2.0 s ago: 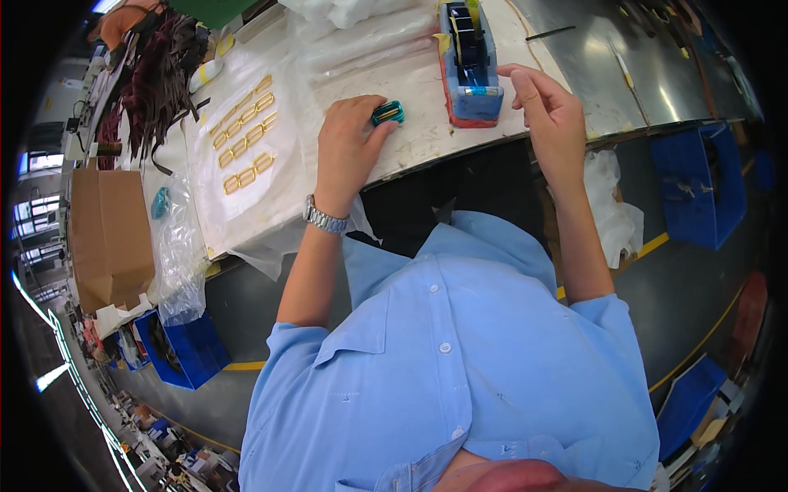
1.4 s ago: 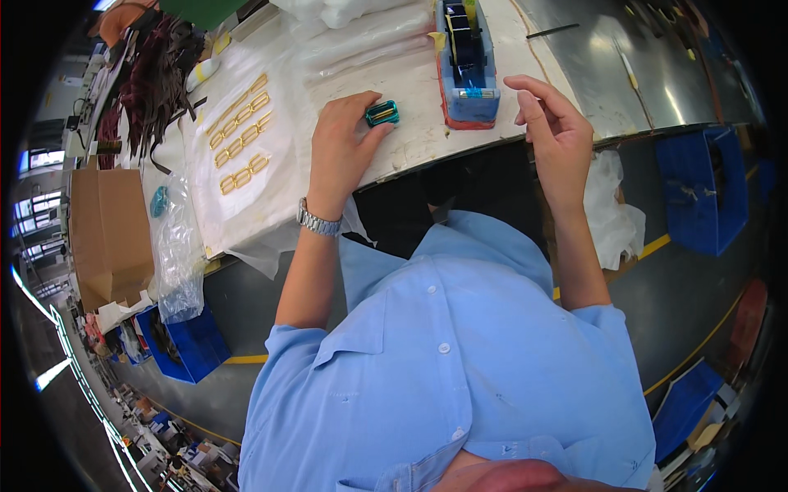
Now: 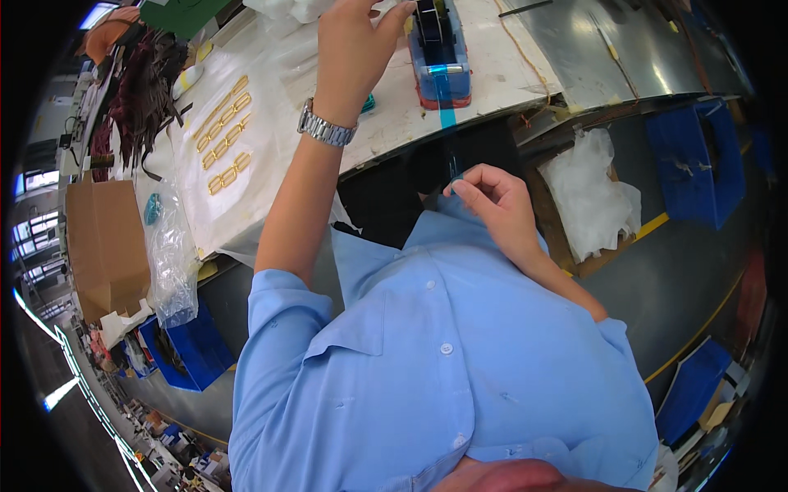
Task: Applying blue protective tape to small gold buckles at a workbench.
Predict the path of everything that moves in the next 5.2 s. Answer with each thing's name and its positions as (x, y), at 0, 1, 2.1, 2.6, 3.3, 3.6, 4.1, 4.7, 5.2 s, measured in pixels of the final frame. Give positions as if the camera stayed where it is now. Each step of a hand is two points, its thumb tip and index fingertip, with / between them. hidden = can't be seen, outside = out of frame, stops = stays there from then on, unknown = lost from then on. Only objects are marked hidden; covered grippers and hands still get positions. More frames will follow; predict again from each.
small gold buckle: (244, 122) (255, 120) (446, 178) (451, 177) (457, 168) (462, 169) (461, 161) (453, 153) (454, 144)
blue protective tape strip: (448, 123) (461, 121) (449, 121) (449, 120) (451, 116) (453, 115) (454, 111) (452, 108) (454, 102)
left hand: (410, 6)/outside (257, 139)/(256, 131) (444, 168)/(442, 178) (449, 161)/(446, 172) (437, 156)/(440, 164) (452, 163)/(462, 166) (451, 159)/(465, 167) (441, 159)/(452, 161) (441, 157)/(446, 157)
right hand: (460, 186)/(457, 194) (467, 182)/(460, 189) (459, 194)/(445, 186) (455, 192)/(446, 185) (460, 183)/(450, 179) (474, 177)/(453, 185) (462, 185)/(457, 189) (451, 167)/(445, 139) (450, 157)/(444, 142)

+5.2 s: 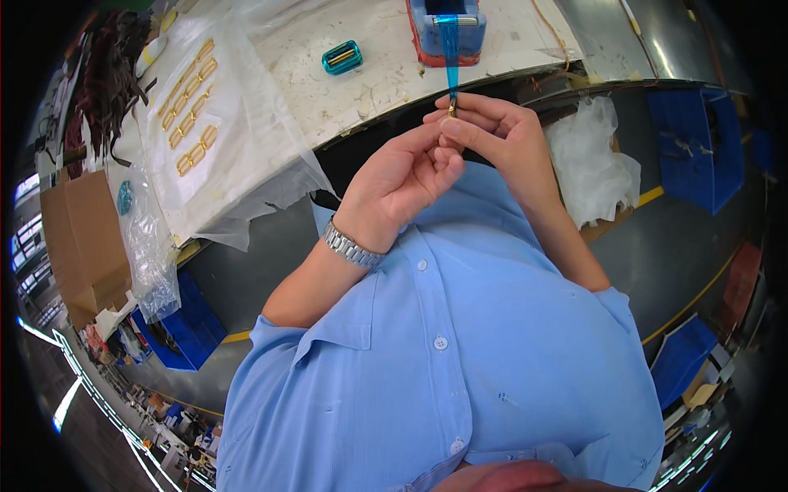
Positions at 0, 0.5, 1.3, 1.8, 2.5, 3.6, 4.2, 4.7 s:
small gold buckle: (452, 108) (457, 100) (445, 91) (442, 77) (445, 59) (436, 130) (399, 109) (341, 53)
blue protective tape strip: (451, 59) (452, 58) (445, 48) (444, 41) (444, 33) (448, 18) stops
left hand: (435, 122)/(441, 122) (448, 122)/(450, 114) (444, 76)/(442, 97) (440, 63)/(427, 95) (435, 59)/(429, 61) (433, 145)/(435, 112) (393, 126)/(387, 97) (335, 70)/(326, 45)
right hand: (447, 123)/(439, 104) (459, 109)/(438, 104) (448, 117)/(426, 109) (430, 106)/(424, 57) (436, 80)/(432, 50) (450, 148)/(436, 110) (431, 130)/(418, 93) (512, 65)/(493, 46)

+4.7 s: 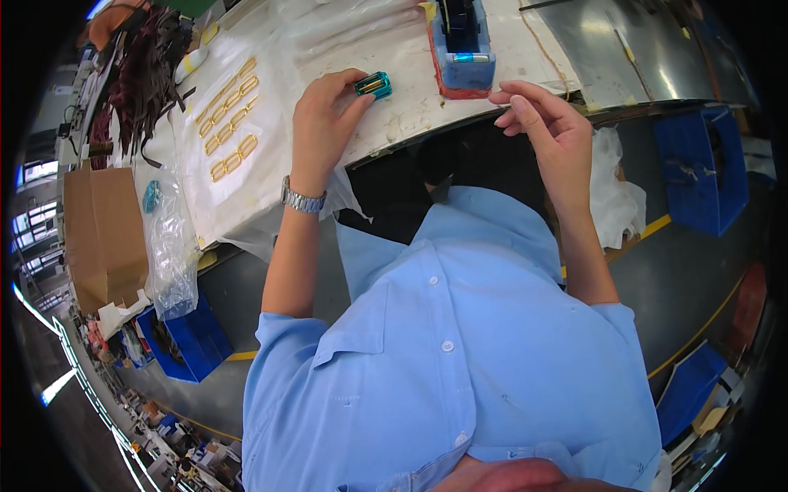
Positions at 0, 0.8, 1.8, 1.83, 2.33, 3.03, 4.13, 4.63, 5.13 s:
small gold buckle: (248, 146) (248, 146) (249, 142) (249, 141) (269, 112) (464, 154) (470, 145) (475, 143) (468, 131)
blue protective tape strip: (463, 57) (472, 79) (475, 107) (476, 108) (471, 108) (466, 109) (467, 101) (466, 96) (466, 91)
left hand: (366, 99)/(359, 76) (441, 14)/outside (248, 149)/(244, 146) (250, 147)/(246, 145) (255, 116)/(261, 113) (465, 147)/(461, 157) (450, 135)/(452, 137) (455, 140)/(471, 147) (455, 136)/(466, 139)
right hand: (517, 97)/(502, 81) (477, 105)/(474, 108) (482, 164)/(472, 167) (481, 164)/(471, 167) (477, 166)/(464, 162) (472, 175)/(459, 162) (475, 163)/(456, 156) (479, 161)/(463, 170) (468, 143)/(463, 113)

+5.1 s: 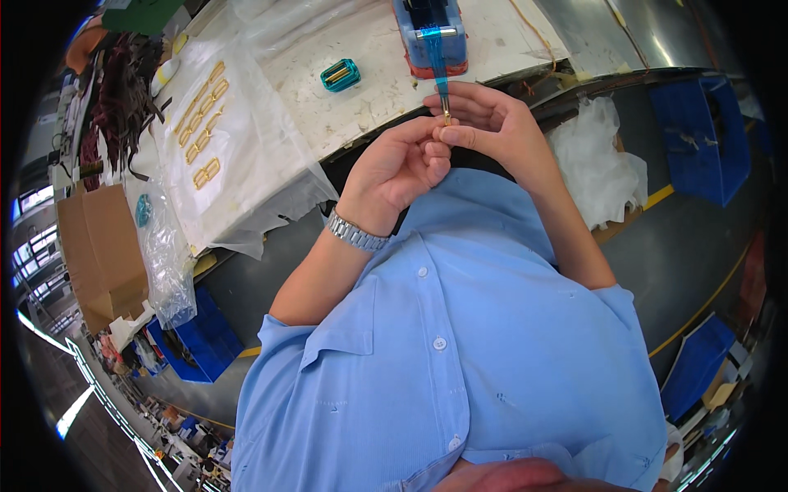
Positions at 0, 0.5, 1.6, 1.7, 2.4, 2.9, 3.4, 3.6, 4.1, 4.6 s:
small gold buckle: (446, 111) (445, 104) (429, 78) (428, 78) (436, 63) (430, 140) (332, 69) (334, 70) stops
blue protective tape strip: (438, 68) (438, 67) (431, 49) (430, 48) (429, 32) (429, 32) (429, 32) (429, 32) (429, 18) (440, 87)
left hand: (434, 117)/(446, 119) (434, 135)/(435, 125) (428, 68)/(416, 91) (428, 67)/(415, 91) (429, 90)/(435, 63) (418, 158)/(425, 124) (336, 85)/(325, 61) (338, 85)/(329, 59) (403, 1)/outside outside
right hand: (445, 125)/(439, 91) (445, 115)/(432, 101) (428, 107)/(421, 60) (427, 107)/(420, 60) (430, 82)/(422, 65) (444, 129)/(429, 133) (485, 68)/(464, 61) (494, 26)/(476, 27) (436, 17)/(433, 20) (455, 149)/(452, 155)

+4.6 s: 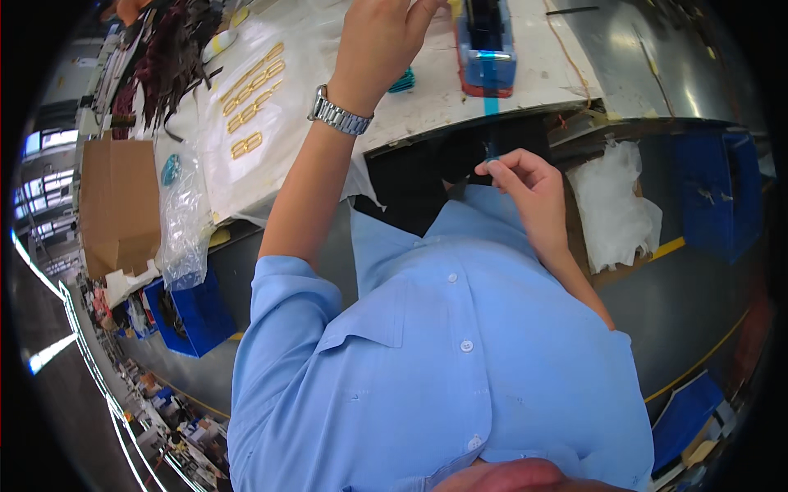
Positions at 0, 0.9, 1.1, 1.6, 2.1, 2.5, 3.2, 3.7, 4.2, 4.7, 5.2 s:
small gold buckle: (254, 141) (242, 123) (330, 102) (485, 153) (488, 149) (492, 148) (502, 142) (499, 136) (500, 121) (491, 107) (488, 98)
blue protective tape strip: (491, 106) (494, 105) (497, 107) (491, 105) (490, 102) (492, 101) (494, 97) (497, 90) (497, 83) (492, 74) (490, 69)
left hand: outside (237, 123)/(237, 119) (304, 101)/(314, 101) (485, 142)/(483, 151) (486, 139)/(484, 148) (486, 137)/(485, 147) (486, 137)/(500, 141) (485, 137)/(501, 142) (489, 146)/(496, 148) (488, 116)/(489, 112) (486, 88)/(477, 103)
right hand: (495, 164)/(490, 170) (496, 169)/(488, 167) (496, 173)/(489, 168) (494, 174)/(484, 157) (485, 168)/(480, 160) (490, 162)/(482, 154) (507, 161)/(491, 161) (496, 150)/(499, 115) (497, 135)/(488, 114) (503, 123)/(485, 115) (487, 118)/(486, 81)

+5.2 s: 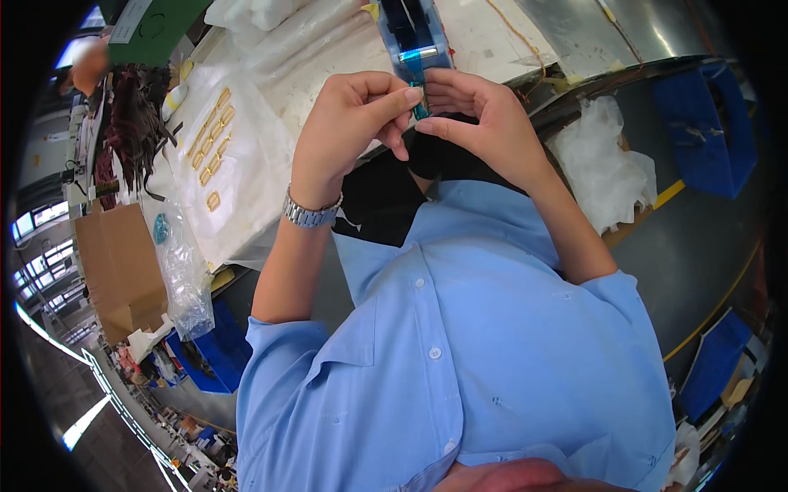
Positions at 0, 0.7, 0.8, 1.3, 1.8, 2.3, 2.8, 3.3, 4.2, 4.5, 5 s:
small gold buckle: (420, 102) (415, 89) (414, 87) (419, 82) (427, 155) (408, 157) (333, 94) stops
blue protective tape strip: (415, 70) (412, 63) (411, 63) (409, 54) (409, 54) (409, 54) (409, 54) (409, 46) (444, 102) (441, 103) (432, 105)
left hand: (417, 91)/(414, 109) (394, 100)/(390, 88) (403, 113)/(400, 87) (416, 111)/(415, 81) (422, 174)/(415, 143) (408, 170)/(399, 143) (334, 104)/(323, 83) (380, 54)/(387, 31) (243, 99)/(239, 90) (218, 198)/(212, 196) (209, 206)/(206, 195)
right hand: (426, 121)/(419, 81) (412, 112)/(405, 76) (411, 108)/(404, 77) (416, 97)/(408, 87) (438, 142)/(425, 145) (420, 134)/(406, 147) (472, 85)/(451, 76) (409, 42)/(422, 48) (465, 168)/(467, 172) (462, 162)/(458, 166) (451, 166)/(446, 167)

